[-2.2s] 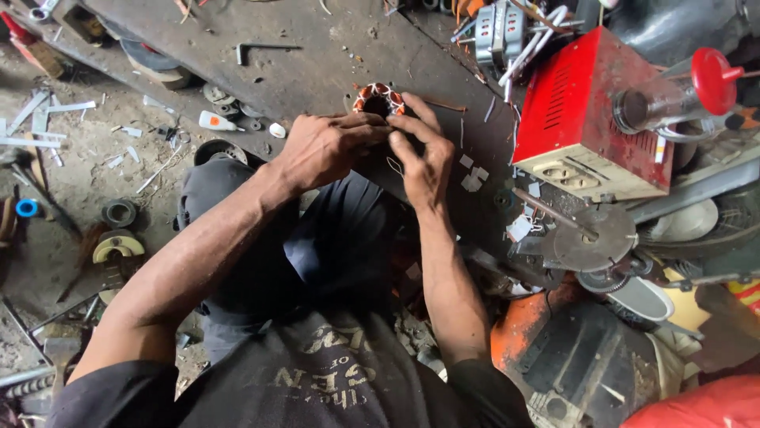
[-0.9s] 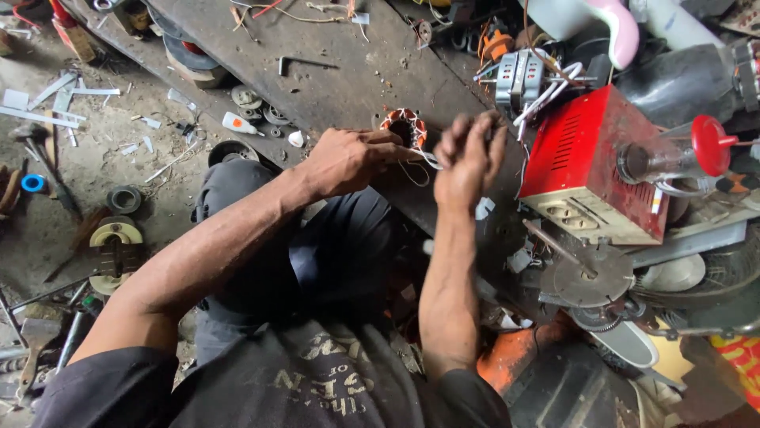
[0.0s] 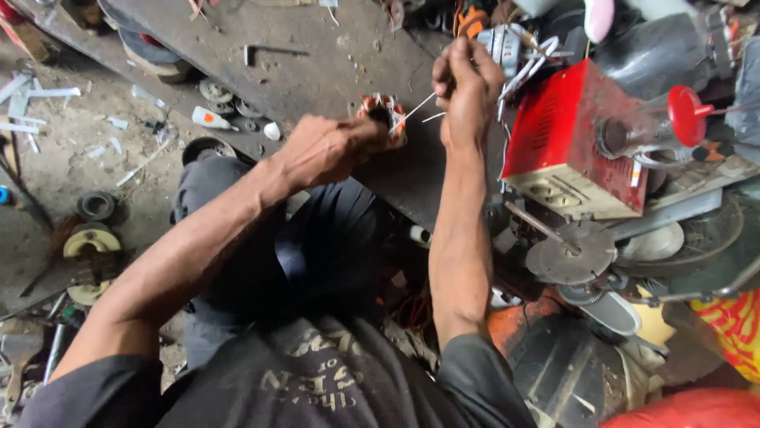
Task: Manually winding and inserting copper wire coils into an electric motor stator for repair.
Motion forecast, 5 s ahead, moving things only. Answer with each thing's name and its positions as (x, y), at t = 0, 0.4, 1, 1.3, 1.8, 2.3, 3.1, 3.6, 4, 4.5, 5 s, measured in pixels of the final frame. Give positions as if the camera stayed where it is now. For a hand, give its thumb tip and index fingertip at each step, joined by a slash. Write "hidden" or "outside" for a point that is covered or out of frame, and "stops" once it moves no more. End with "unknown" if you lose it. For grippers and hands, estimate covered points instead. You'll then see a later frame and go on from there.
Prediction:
white lacing string: (420, 105) (399, 151) (381, 179) (420, 164) (391, 152) (398, 162) (392, 179) (396, 141) (423, 140) (406, 111) (414, 130)
left hand: (374, 148)/(392, 138) (372, 142)/(358, 150) (381, 147)/(379, 141) (376, 152)/(380, 140) (378, 150)/(379, 139) (348, 144)/(390, 135) (353, 151)/(396, 139) (354, 142)/(393, 140) (350, 139)/(398, 137) (356, 143)/(395, 134) (370, 141)/(380, 135)
right hand: (462, 42)/(447, 56) (437, 162)/(419, 182) (372, 213)/(364, 208) (443, 188)/(446, 170) (392, 163)/(391, 157) (401, 172)/(400, 180) (398, 133)/(394, 130) (444, 106)/(444, 102) (446, 161)/(450, 179) (431, 49)/(420, 67) (450, 104)/(434, 116)

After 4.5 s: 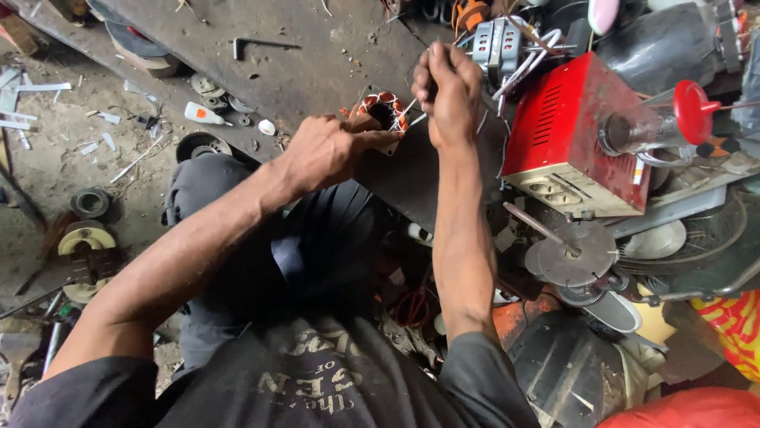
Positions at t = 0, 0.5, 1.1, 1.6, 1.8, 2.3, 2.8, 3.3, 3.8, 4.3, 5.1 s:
motor stator with copper windings: (381, 118) (382, 116) (383, 113) (378, 108) (382, 109) (375, 113) (371, 112) (375, 112) (379, 117) (365, 134) (381, 130)
white lacing string: (408, 108) (416, 129) (418, 126) (388, 145) (385, 156) (408, 170) (392, 162) (396, 168) (382, 178) (410, 160) (402, 132)
left hand: (357, 140)/(396, 132) (371, 139)/(381, 133) (311, 59)/(313, 51) (367, 137)/(376, 128) (367, 147)/(395, 123) (372, 151)/(387, 135) (381, 146)/(376, 141) (358, 149)/(391, 132) (357, 151)/(390, 138) (367, 178)/(351, 165) (361, 165)/(377, 127)
right hand: (435, 45)/(423, 64) (454, 102)/(437, 114) (464, 105)/(452, 109) (406, 175)/(397, 172) (380, 188)/(374, 186) (436, 165)/(439, 148) (398, 168)/(399, 162) (408, 170)/(407, 164) (399, 150)/(405, 133) (416, 140)/(426, 140) (421, 133)/(407, 132)

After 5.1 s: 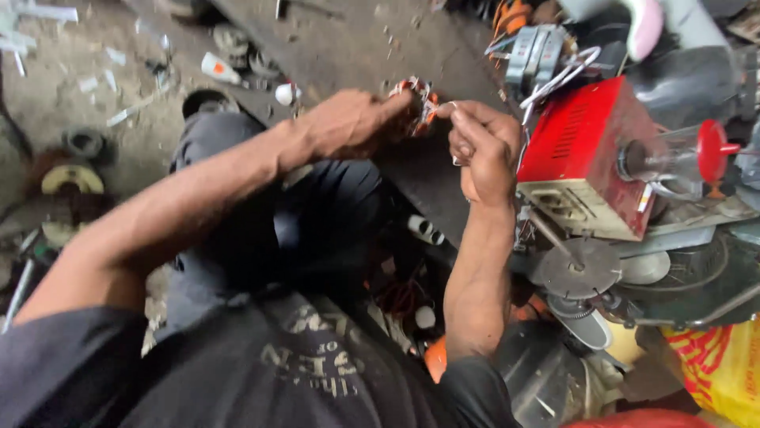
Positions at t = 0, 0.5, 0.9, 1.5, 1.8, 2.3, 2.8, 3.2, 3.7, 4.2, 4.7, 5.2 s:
motor stator with copper windings: (412, 105) (408, 101) (412, 104) (414, 102) (414, 101) (416, 98) (415, 99) (417, 101) (412, 95) (415, 96) (419, 102) (440, 106)
white lacing string: (437, 109) (399, 152) (417, 163) (413, 148) (421, 154) (418, 146) (412, 153) (454, 128) (421, 97) (411, 164) (406, 167) (437, 149)
left hand: (385, 138)/(407, 101) (394, 128)/(413, 123) (394, 134)/(405, 130) (415, 138)/(394, 135) (408, 155)/(392, 133) (396, 136)/(399, 125) (399, 143)/(404, 128) (387, 127)/(414, 126) (400, 138)/(398, 128) (389, 121)/(393, 119) (423, 118)/(435, 105) (435, 126)/(451, 108)
right hand: (458, 114)/(442, 111) (391, 192)/(390, 174) (440, 178)/(447, 151) (415, 153)/(414, 149) (434, 169)/(435, 171) (430, 157)/(426, 164) (426, 122)/(427, 111) (504, 77)/(511, 75) (431, 91)/(433, 100) (427, 136)/(422, 134) (423, 137)/(420, 130) (441, 139)/(433, 132)

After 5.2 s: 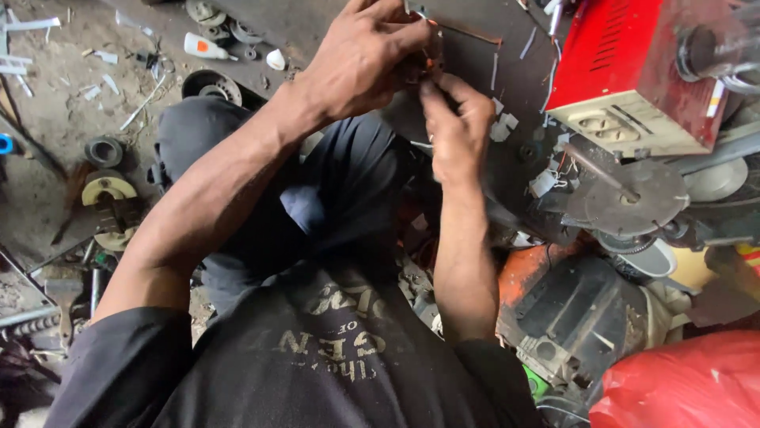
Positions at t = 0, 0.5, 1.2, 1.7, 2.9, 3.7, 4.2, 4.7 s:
motor stator with copper windings: (418, 50) (418, 51) (412, 43) (419, 38) (411, 42) (373, 61) (327, 33) (327, 33)
white lacing string: (425, 101) (430, 90) (411, 85) (420, 72) (408, 113) (383, 103) (387, 129) (362, 110)
left hand: (418, 75)/(430, 50) (393, 63)/(405, 39) (397, 69)/(398, 62) (396, 82)/(404, 73) (409, 91)/(422, 65) (396, 80)/(392, 81) (367, 107)/(363, 98) (355, 123)/(364, 114)
right hand: (428, 89)/(419, 82) (437, 98)/(442, 88) (421, 118)/(408, 94) (405, 90)/(410, 74) (422, 99)/(414, 86) (389, 118)/(379, 109) (410, 154)/(404, 150) (383, 194)/(384, 173)

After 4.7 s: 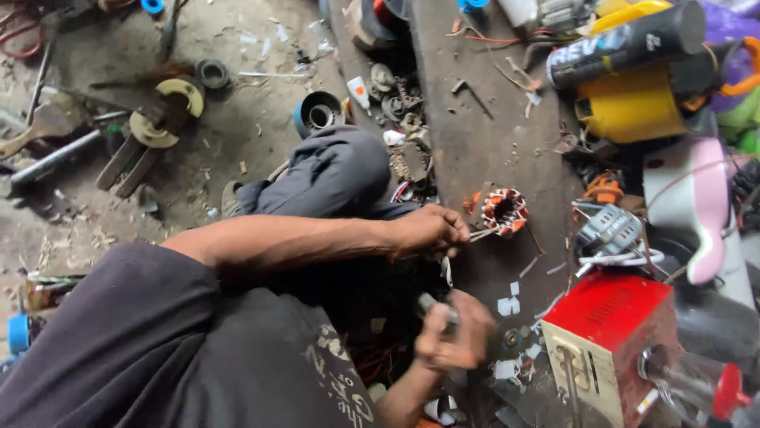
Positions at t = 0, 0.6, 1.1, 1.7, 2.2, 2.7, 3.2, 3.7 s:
white lacing string: (468, 240) (471, 211) (471, 211) (471, 211) (471, 211) (471, 211) (471, 211) hidden
small gray lighter: (437, 311) (510, 331) (516, 313) hidden hidden hidden (543, 322) hidden
left hand: (451, 240)/(463, 241) (393, 189)/(394, 176) (410, 220)/(424, 204) (414, 275)/(420, 267) (412, 263)/(415, 260) (401, 306)/(406, 297) (381, 275)/(390, 265) (412, 236)/(418, 246)
right hand: (440, 308)/(454, 296) (512, 311)/(517, 309) (512, 297)/(519, 297) unknown

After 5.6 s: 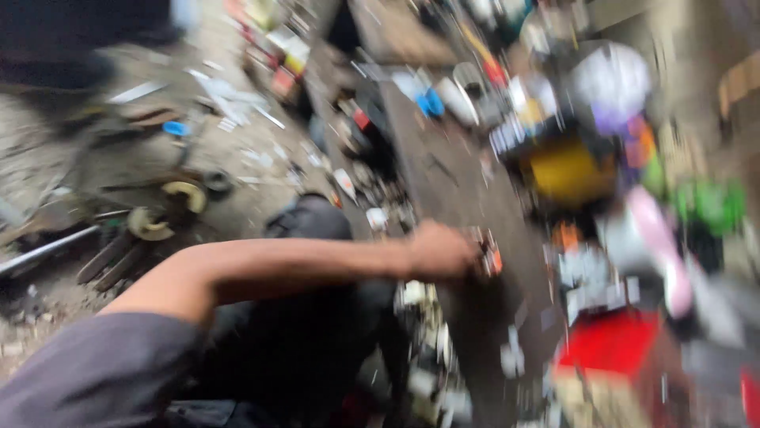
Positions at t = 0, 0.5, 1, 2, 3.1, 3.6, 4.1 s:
motor stator with copper windings: (484, 253) (491, 262) (491, 262) (491, 262) (491, 262) (491, 262) (504, 270)
white lacing string: hidden (472, 270) (483, 277) (477, 272) (448, 243) hidden hidden
orange-handled scissors: hidden (434, 329) (465, 301) (471, 296) (508, 378) (531, 363) (541, 353)
left hand: (461, 267)/(456, 269) (475, 273)/(475, 273) (485, 280)/(481, 280) (477, 279)/(475, 278) (513, 205)/(519, 191) (472, 212)/(464, 215) (485, 292)/(528, 249)

